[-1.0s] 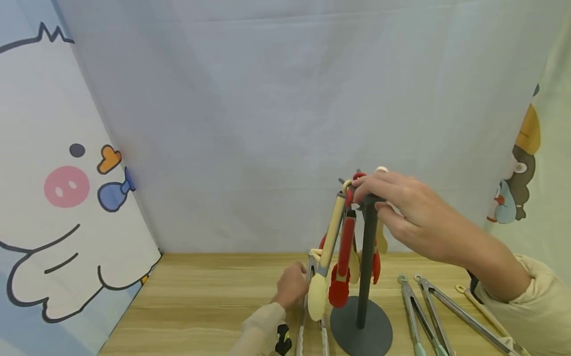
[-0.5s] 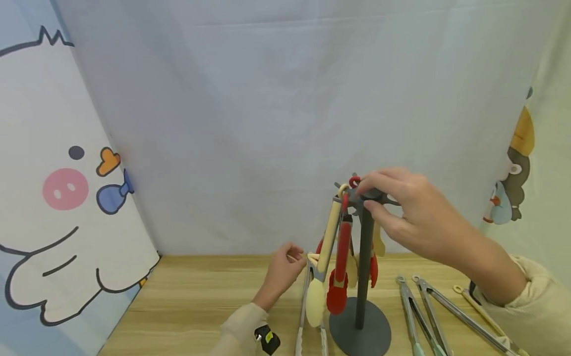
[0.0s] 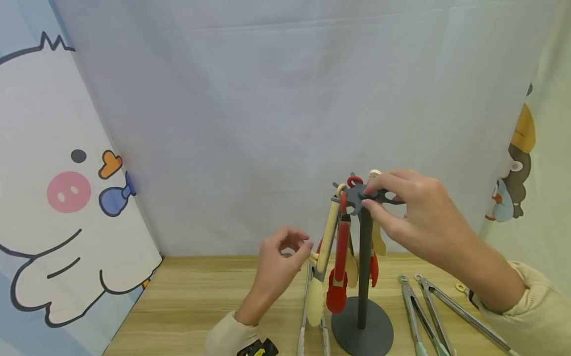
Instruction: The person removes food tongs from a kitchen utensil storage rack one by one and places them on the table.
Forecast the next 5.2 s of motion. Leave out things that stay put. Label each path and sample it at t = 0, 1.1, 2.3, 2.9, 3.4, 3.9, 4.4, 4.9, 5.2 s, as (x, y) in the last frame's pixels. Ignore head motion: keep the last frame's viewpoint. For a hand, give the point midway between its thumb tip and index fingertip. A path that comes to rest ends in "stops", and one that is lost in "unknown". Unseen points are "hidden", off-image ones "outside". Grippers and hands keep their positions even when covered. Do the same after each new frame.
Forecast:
red silicone-tipped steel tongs: (342, 256) (344, 258) (347, 265) (343, 267) (337, 271) (326, 274) (314, 273) (300, 276) (295, 279)
left hand: (306, 239) (338, 255) (344, 254) (342, 254) (336, 256) (327, 258) (316, 257) (303, 260) (297, 263)

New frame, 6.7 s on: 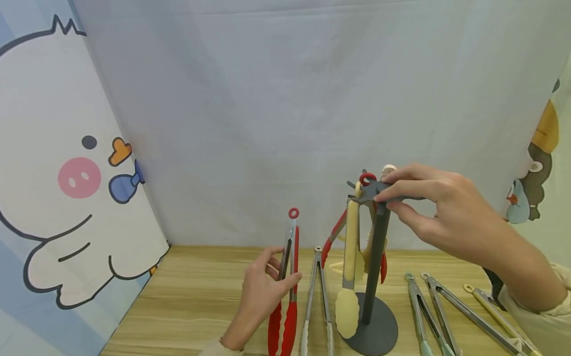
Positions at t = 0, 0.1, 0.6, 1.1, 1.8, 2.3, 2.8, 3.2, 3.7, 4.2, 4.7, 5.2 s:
red silicone-tipped steel tongs: hidden hidden (289, 283) (285, 287) (288, 290) (289, 291) (291, 292) (294, 295) (291, 297) (289, 298) (289, 297) (287, 310)
left hand: (290, 258) (291, 258) (288, 261) (286, 262) (289, 266) (288, 269) (289, 272) (289, 276) (287, 277) (285, 280) (286, 281) (285, 271)

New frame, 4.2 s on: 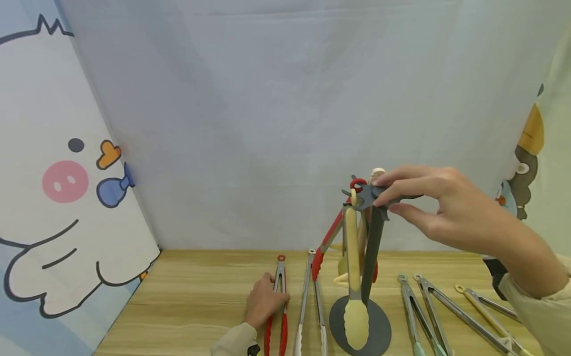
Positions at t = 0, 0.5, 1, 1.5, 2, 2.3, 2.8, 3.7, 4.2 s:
red silicone-tipped steel tongs: (279, 303) (279, 302) (276, 345) stops
left hand: (278, 283) (279, 285) (279, 274) (297, 269) (307, 265) (315, 264) (324, 255) (336, 250) (345, 252)
right hand: (374, 208) (368, 212) (364, 211) stops

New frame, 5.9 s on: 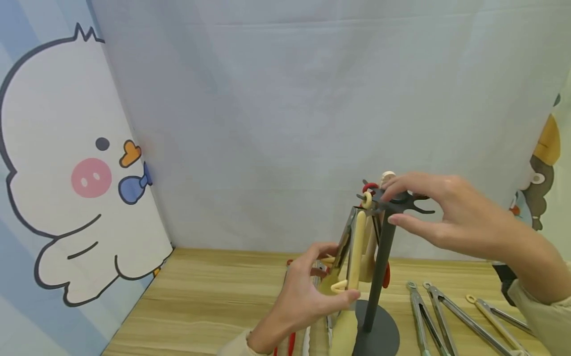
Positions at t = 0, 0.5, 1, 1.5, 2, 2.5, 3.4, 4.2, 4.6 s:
pale yellow silicone and steel tongs: (349, 271) (345, 271) (344, 270) (338, 270) (327, 271) (313, 273) (287, 275) (276, 278) (269, 278)
left hand: (343, 262) (339, 262) (338, 261) (334, 259) (322, 261) (311, 265) (287, 264) (276, 264) (270, 263)
right hand: (376, 209) (379, 208) (381, 208) (384, 207) (384, 205) stops

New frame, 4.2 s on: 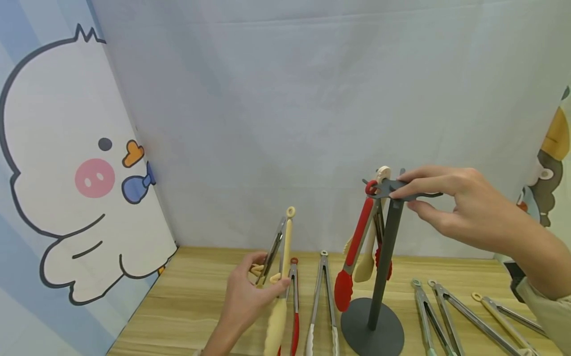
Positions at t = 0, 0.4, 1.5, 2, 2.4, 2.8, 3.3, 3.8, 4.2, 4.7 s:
pale yellow silicone and steel tongs: (278, 277) (271, 276) (264, 283) (262, 286) (263, 287) (262, 290) (261, 292) (262, 293) (262, 293) (258, 297)
left hand: (279, 262) (272, 262) (266, 266) (265, 269) (266, 271) (264, 274) (264, 277) (264, 279) stops
right hand: (391, 201) (391, 201) (392, 202) (392, 201) (392, 202) (393, 202) (395, 201) (396, 200) (388, 197) (377, 195)

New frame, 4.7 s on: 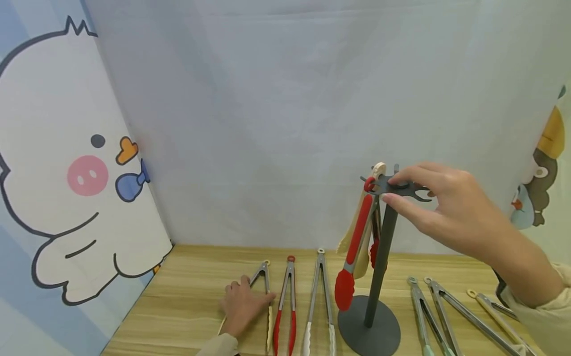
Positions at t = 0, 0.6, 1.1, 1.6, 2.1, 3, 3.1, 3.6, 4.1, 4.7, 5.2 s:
red silicone-tipped steel tongs: (355, 242) (355, 242) (355, 242) (355, 242) (355, 242) (355, 242) (355, 242) (370, 251) (375, 258) (374, 266) (371, 267)
left hand: (260, 281) (262, 280) (273, 261) (296, 251) (316, 246) (357, 244) (358, 243) (358, 240) (365, 240) (364, 244) (361, 243)
right hand: (376, 195) (380, 194) (382, 194) (384, 196) (385, 197) (385, 197) (386, 198) (387, 199) (389, 197) stops

